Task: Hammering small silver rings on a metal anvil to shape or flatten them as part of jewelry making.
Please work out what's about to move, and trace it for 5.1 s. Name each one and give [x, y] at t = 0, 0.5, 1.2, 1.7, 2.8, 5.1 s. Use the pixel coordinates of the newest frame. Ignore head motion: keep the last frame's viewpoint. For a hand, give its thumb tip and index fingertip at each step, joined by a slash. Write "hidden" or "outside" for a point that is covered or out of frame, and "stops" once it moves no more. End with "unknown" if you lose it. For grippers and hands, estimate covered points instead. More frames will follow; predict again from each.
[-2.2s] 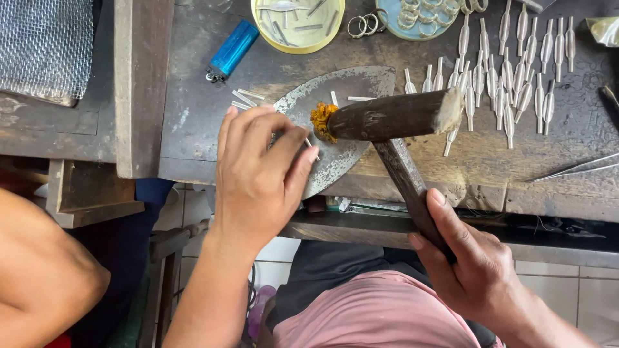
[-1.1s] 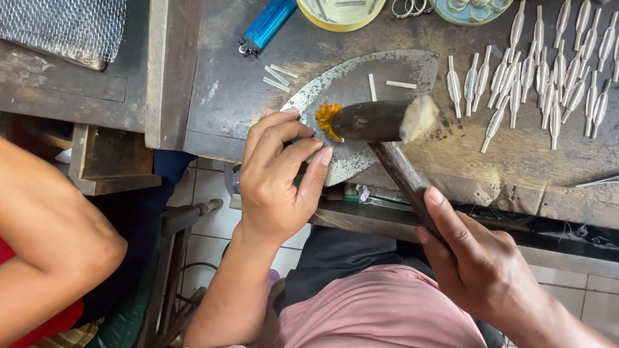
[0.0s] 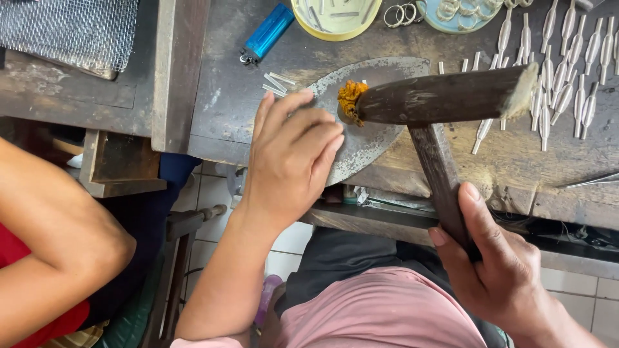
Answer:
hammer with orange wrap on its head: [424, 124] [423, 126] [385, 133] [377, 135] [445, 134] [370, 183]
left hand: [337, 134]/[337, 138] [335, 121]/[327, 113] [343, 156]/[340, 148] [341, 155]/[339, 149] [355, 165]/[337, 136] [367, 136]/[387, 75]
right hand: [442, 234]/[472, 195] [440, 232]/[470, 193] [428, 234]/[441, 191] [422, 235]/[429, 189] [441, 247]/[479, 196] [423, 237]/[417, 217]

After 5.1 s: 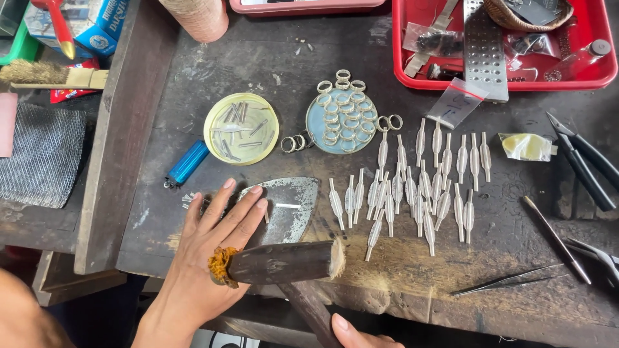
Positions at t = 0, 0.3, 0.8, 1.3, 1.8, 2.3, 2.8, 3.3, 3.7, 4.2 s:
hammer with orange wrap on its head: [293, 281] [299, 281] [304, 274] [333, 239] [321, 233] [300, 231] [298, 227] [275, 229] [272, 244] [276, 262]
small flat silver strip: [266, 215] [257, 227] [247, 239] [235, 253] [234, 247] [234, 242] [231, 242] [229, 248] [227, 253] hidden
left hand: [259, 251]/[266, 202] [254, 257]/[260, 217] [248, 276]/[242, 256] [218, 288]/[222, 258] [236, 296]/[235, 269] [233, 291]/[232, 266] [231, 287]/[227, 266] [220, 285]/[217, 267] [209, 285]/[208, 270] [204, 285]/[206, 268]
right hand: [341, 341]/[339, 316] [347, 343]/[344, 314] outside/[338, 312] outside/[361, 307] outside/[350, 295] [332, 341]/[337, 291] [332, 336]/[332, 292] [317, 333]/[310, 290] [314, 346]/[307, 301] outside/[310, 313]

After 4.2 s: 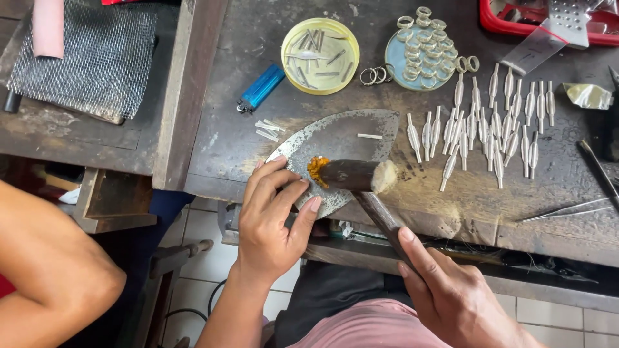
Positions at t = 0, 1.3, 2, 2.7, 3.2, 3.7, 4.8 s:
hammer with orange wrap on its head: [362, 189] [404, 171] [376, 162] [361, 174] [355, 188] [391, 174] [365, 113]
small flat silver strip: hidden [319, 164] [317, 167] [317, 177] [318, 173] [319, 169] [360, 244]
left hand: [315, 199]/[308, 186] [321, 168]/[316, 162] [329, 199]/[321, 185] [312, 193]/[302, 186] [309, 193]/[301, 183] [334, 206]/[320, 177] [348, 247]/[351, 251]
right hand: [404, 274]/[407, 231] [426, 267]/[444, 225] [411, 259]/[422, 218] [400, 261]/[405, 221] [401, 276]/[402, 232] [416, 270]/[433, 228] [378, 245]/[406, 170]

